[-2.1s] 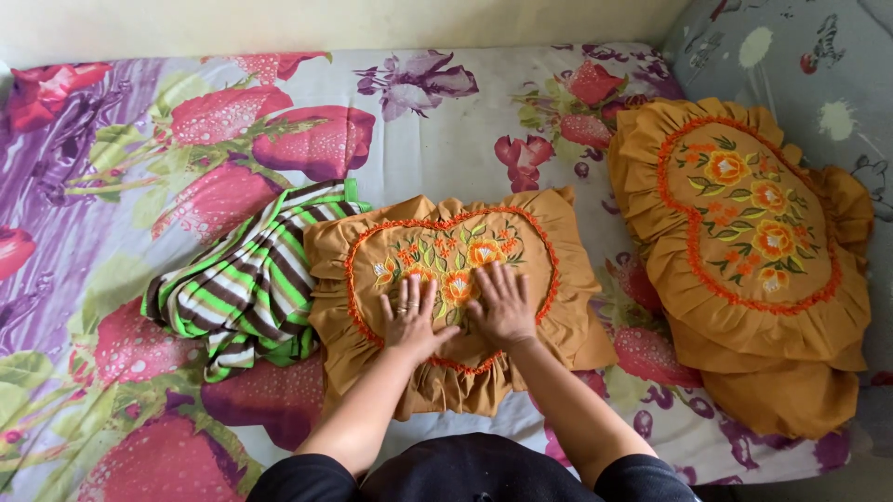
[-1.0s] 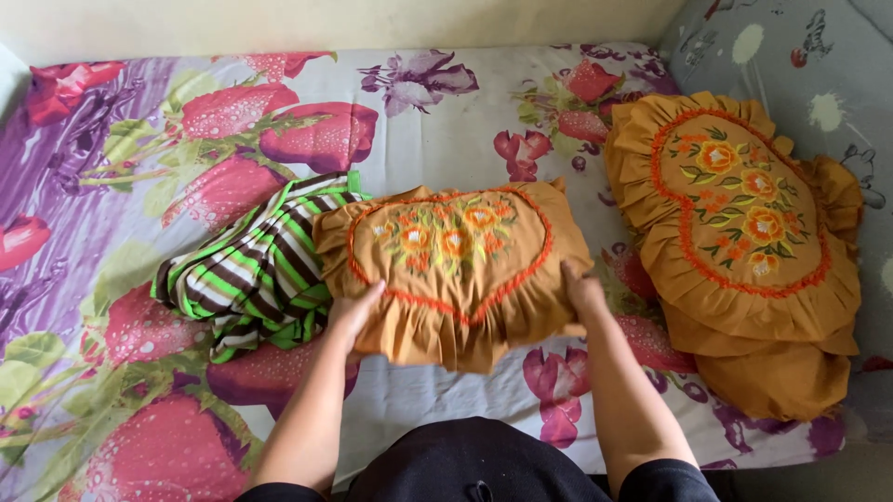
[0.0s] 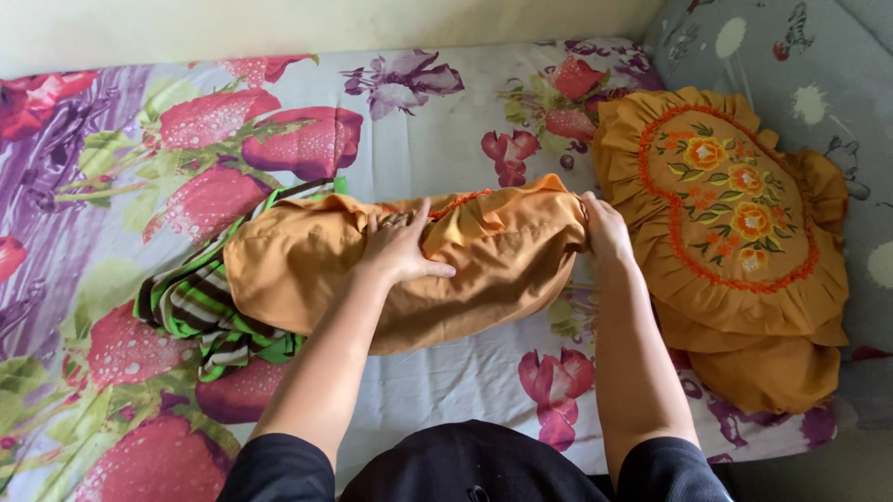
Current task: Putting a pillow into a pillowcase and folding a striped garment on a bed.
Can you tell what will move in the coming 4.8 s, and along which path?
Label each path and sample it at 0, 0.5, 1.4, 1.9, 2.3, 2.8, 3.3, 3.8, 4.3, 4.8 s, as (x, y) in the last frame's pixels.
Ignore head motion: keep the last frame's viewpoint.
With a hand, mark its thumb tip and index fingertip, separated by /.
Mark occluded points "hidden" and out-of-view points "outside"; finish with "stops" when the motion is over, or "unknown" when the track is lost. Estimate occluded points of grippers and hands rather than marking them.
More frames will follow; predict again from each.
orange ruffled embroidered pillow: (412, 272) (422, 264) (422, 262) (425, 254) (435, 253) (416, 216) (424, 221) (456, 241) stops
left hand: (454, 277)/(429, 189) (447, 261)/(424, 204) (449, 246)/(421, 206) (372, 227)/(334, 199) (298, 275)/(261, 278) (318, 255)/(301, 265) (337, 271)/(327, 277) (455, 330)/(454, 339) (435, 250)/(423, 234) (422, 237)/(378, 223)
right hand: (586, 194)/(573, 200) (615, 186)/(614, 174) (529, 197)/(546, 171) (473, 211)/(479, 194) (484, 217)/(497, 183) (534, 259)/(569, 246) (510, 246)/(502, 262) (556, 220)/(555, 219) (454, 241)/(478, 211) (521, 253)/(540, 262)

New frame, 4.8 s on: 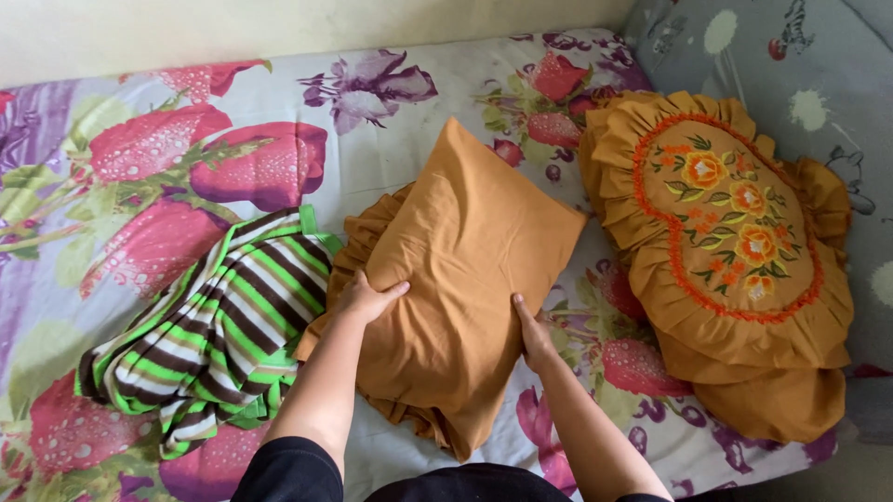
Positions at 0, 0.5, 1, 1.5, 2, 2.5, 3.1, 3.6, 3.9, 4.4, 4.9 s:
orange ruffled embroidered pillow: (449, 286) (466, 301) (475, 308) (469, 317) (467, 301) (459, 304) (447, 309) (471, 292) (483, 286) (481, 279) (484, 273)
left hand: (408, 284)/(358, 266) (464, 359)/(459, 355) (457, 357)/(432, 357) (444, 292)/(408, 254) (441, 304)/(437, 306) (404, 320)/(396, 325) (386, 322)/(383, 317) (406, 320)/(407, 318) (418, 310)/(416, 308) (403, 217)/(387, 196) (392, 211)/(381, 203)
right hand: (518, 295)/(537, 296) (529, 250)/(530, 245) (460, 298)/(475, 289) (432, 387)/(433, 362) (429, 376)/(433, 373) (497, 262)/(515, 257) (497, 270)/(503, 279) (518, 244)/(524, 243) (467, 291)/(497, 231) (487, 284)/(519, 222) (484, 282)/(514, 220)

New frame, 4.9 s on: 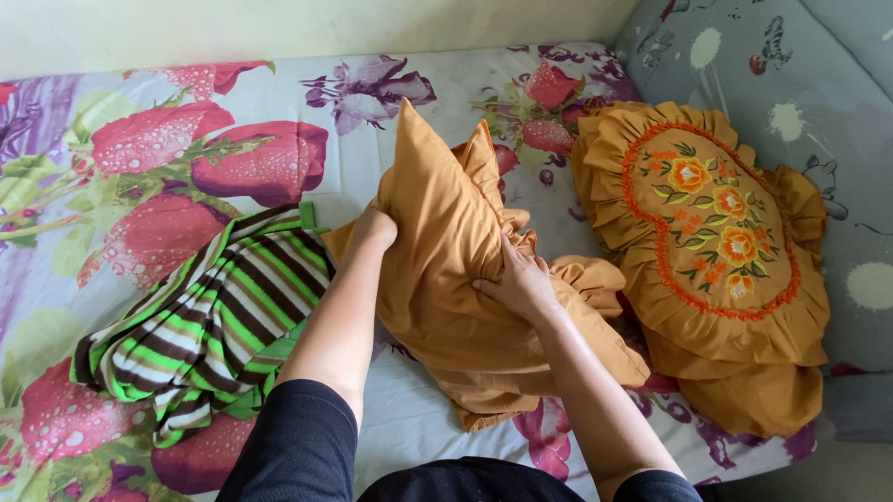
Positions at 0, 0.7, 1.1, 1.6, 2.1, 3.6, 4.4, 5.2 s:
orange ruffled embroidered pillow: (474, 279) (473, 285) (477, 295) (480, 289) (476, 278) (463, 283) (457, 274) (460, 275)
left hand: (385, 214)/(374, 206) (373, 277)/(371, 275) (360, 309)/(354, 303) (395, 282)/(390, 284) (404, 257)/(403, 273) (388, 348)/(363, 328) (393, 273)/(368, 255) (368, 305)/(365, 304)
right hand: (474, 287)/(505, 227) (481, 291)/(517, 236) (493, 286)/(524, 243) (561, 286)/(597, 284) (556, 287)/(569, 289) (476, 402)/(472, 394) (456, 278)/(468, 246) (482, 280)/(518, 254)

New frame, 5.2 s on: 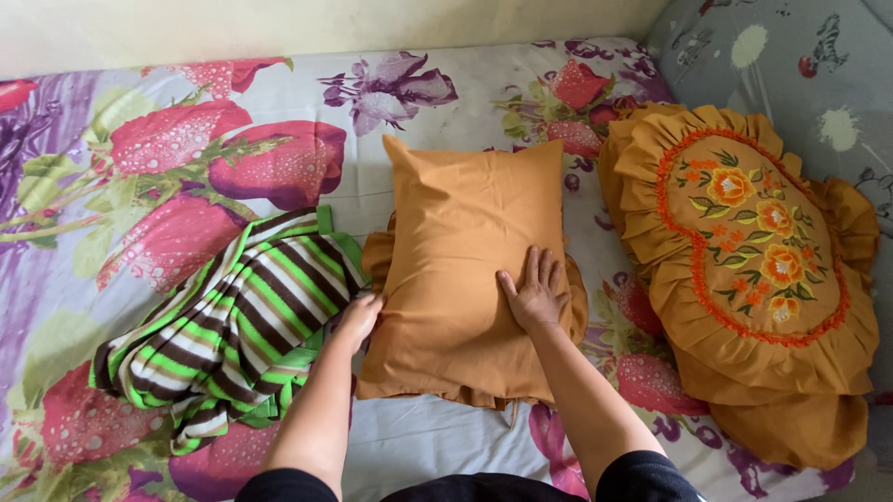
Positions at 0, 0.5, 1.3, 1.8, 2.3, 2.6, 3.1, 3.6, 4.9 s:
orange ruffled embroidered pillow: (474, 268) (469, 272) (531, 298) (450, 318) (407, 382) (404, 372) (399, 364) (400, 362) (391, 350)
left hand: (381, 296)/(378, 295) (390, 312)/(375, 316) (462, 379)/(445, 329) (365, 326)/(421, 331) (377, 319)/(335, 300) (407, 360)/(381, 324) (392, 327)/(378, 294) (362, 301)/(363, 266) (347, 240)/(339, 240)
right hand: (498, 273)/(534, 246) (519, 283)/(561, 267) (552, 282)/(558, 254) (412, 420)/(407, 405) (418, 347)/(424, 310) (414, 373)/(420, 324) (394, 326)/(390, 294) (385, 300)/(384, 272) (369, 230)/(368, 227)

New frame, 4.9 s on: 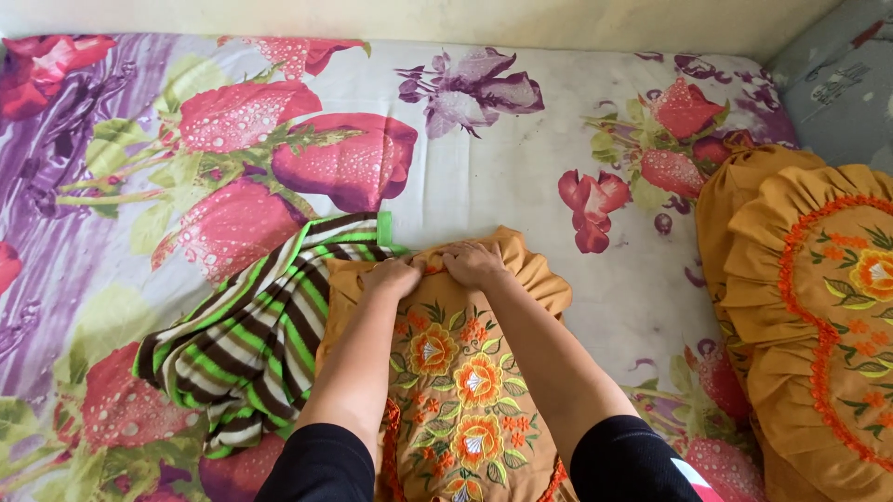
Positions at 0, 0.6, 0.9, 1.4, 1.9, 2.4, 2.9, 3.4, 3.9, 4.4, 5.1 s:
orange ruffled embroidered pillow: (453, 388) (465, 394) (461, 396) (471, 376) (511, 288) (508, 299) (503, 292) (521, 374) (524, 389) (508, 380) (543, 397)
left hand: (421, 259)/(409, 254) (376, 274)/(363, 266) (361, 312)/(336, 303) (372, 335)/(387, 333) (510, 302)/(474, 258) (504, 391)/(466, 313) (466, 346)/(419, 335) (470, 444)/(439, 424) (523, 395)/(464, 348) (477, 365)/(427, 342) (449, 350)/(444, 332)
right hand: (447, 253)/(443, 245) (496, 249)/(507, 238) (538, 296)/(548, 292) (578, 322)/(571, 332) (549, 299)/(588, 272) (566, 352)/(619, 328) (579, 358)/(604, 353) (638, 438)/(637, 418) (591, 390)/(622, 357) (581, 394)/(626, 360) (677, 410)/(670, 386)

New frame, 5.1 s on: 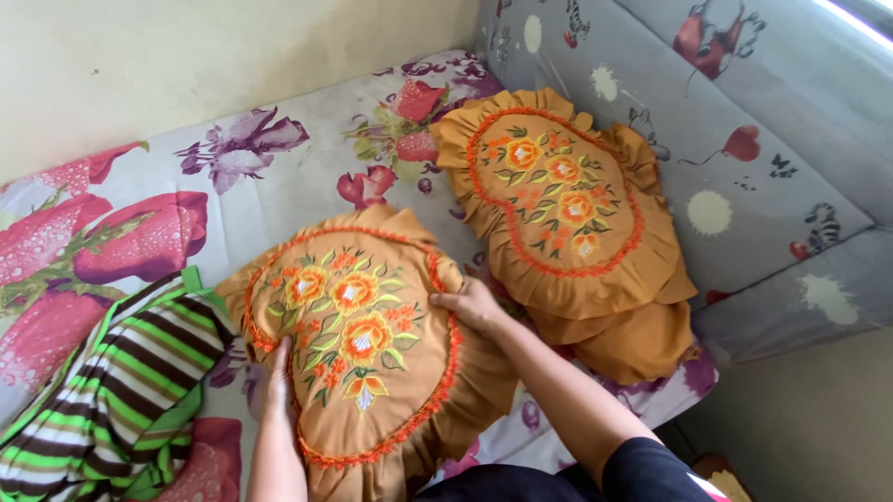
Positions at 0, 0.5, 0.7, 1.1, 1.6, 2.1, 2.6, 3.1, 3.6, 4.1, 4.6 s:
orange ruffled embroidered pillow: (360, 342) (529, 186) (583, 180) (590, 180) (580, 180) (570, 175) (564, 181) (564, 185) (569, 181) (568, 187) (577, 188)
left hand: (277, 341)/(285, 336) (450, 188)/(450, 180) (538, 186)/(486, 188) (602, 209)/(545, 155) (603, 231)/(564, 169) (591, 167)/(568, 130) (590, 180)/(566, 144) (595, 180)/(569, 148) (593, 181)/(569, 147) (545, 194)/(498, 164) (500, 180)/(450, 185)
right hand: (431, 298)/(434, 287) (637, 158)/(635, 140) (641, 156)/(679, 119) (607, 148)/(631, 122) (580, 130)/(605, 100) (567, 117)/(576, 88) (590, 88)/(594, 88) (616, 138)/(618, 121) (644, 176)/(675, 164) (584, 175)/(608, 143) (542, 172)/(554, 134)

